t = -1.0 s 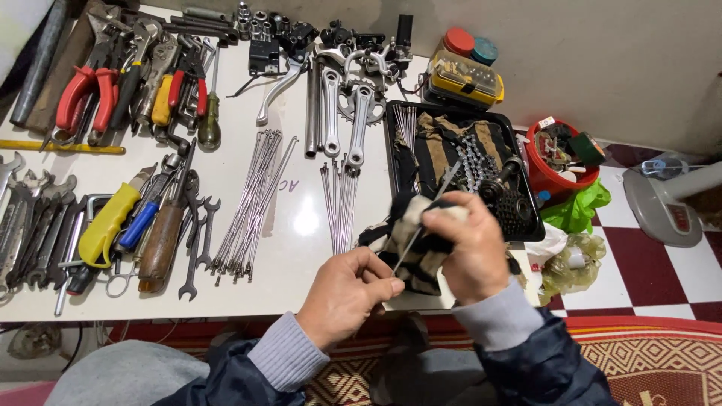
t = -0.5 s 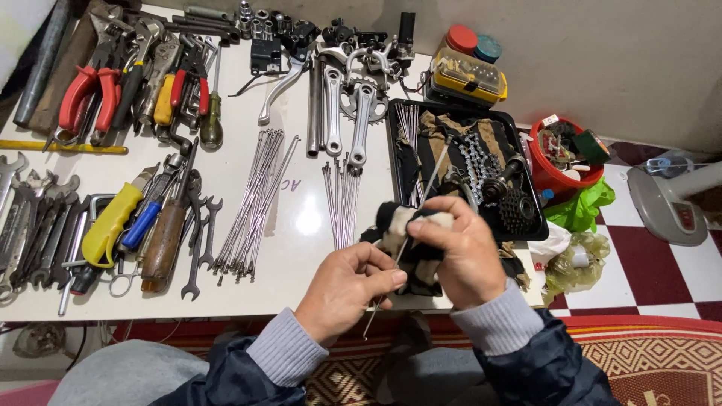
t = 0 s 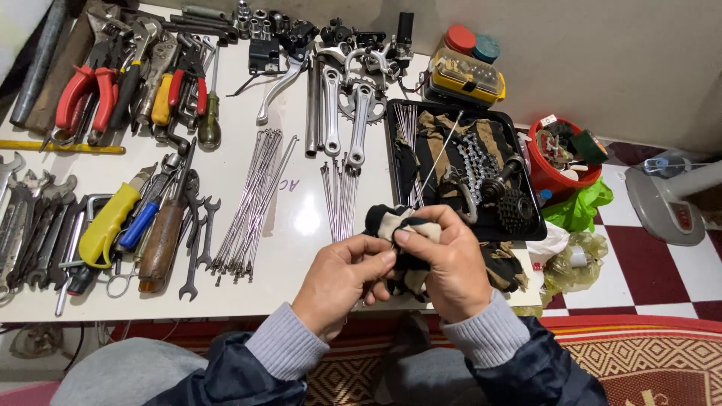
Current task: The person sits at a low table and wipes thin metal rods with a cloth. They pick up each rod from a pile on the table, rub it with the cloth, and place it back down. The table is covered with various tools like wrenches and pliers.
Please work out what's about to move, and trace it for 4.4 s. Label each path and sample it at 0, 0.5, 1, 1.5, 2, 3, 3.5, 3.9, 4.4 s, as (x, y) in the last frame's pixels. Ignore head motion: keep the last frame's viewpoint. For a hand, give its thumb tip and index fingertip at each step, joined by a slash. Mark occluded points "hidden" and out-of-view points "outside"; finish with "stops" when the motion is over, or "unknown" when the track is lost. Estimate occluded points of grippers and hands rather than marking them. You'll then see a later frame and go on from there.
thin metal rod (bicycle spoke): (415, 203) (432, 235) (423, 232) (416, 204) (417, 206) (421, 210) (415, 240) (400, 249) (410, 207)
black and beige striped cloth: (404, 242) (440, 227) (429, 233) (408, 247) (400, 254) (425, 240) (427, 233) (417, 234) (391, 249)
left hand: (395, 256)/(396, 253) (405, 281)/(401, 279) (402, 281)/(395, 273) (402, 270)/(389, 262) (379, 225)/(397, 213) (385, 252)/(393, 245) (389, 284)/(395, 281) (378, 295)/(383, 296) (395, 245)/(404, 246)
right hand: (399, 235)/(416, 219) (481, 184)/(501, 169) (442, 205)/(461, 184) (398, 238)/(409, 214) (393, 260)/(384, 238) (442, 217)/(431, 193) (454, 184)/(456, 155) (446, 174)/(448, 152) (405, 209)/(392, 219)

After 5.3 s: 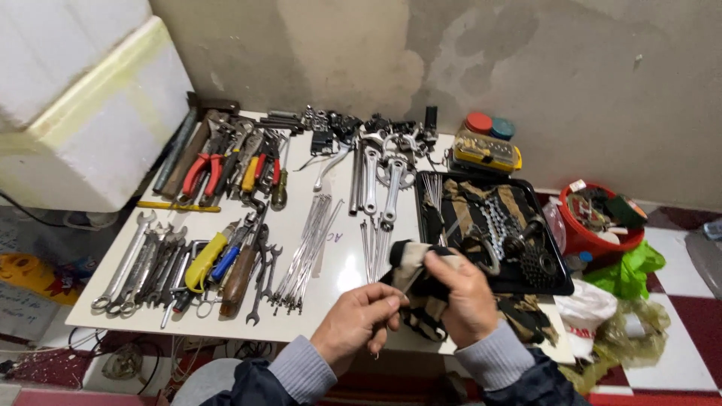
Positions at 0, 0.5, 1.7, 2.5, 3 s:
thin metal rod (bicycle spoke): (411, 283) (423, 275) (413, 273) (418, 275) (411, 258)
black and beige striped cloth: (420, 282) (444, 271) (438, 266) (436, 264) (414, 275)
left hand: (398, 299)/(406, 306) (393, 304)/(403, 313) (386, 309)/(391, 312) (394, 313)/(394, 311) (391, 298)/(386, 291)
right hand: (426, 254)/(418, 254) (466, 227)/(461, 230) (453, 222)/(460, 225) (455, 217)/(449, 217) (408, 249)/(420, 257)

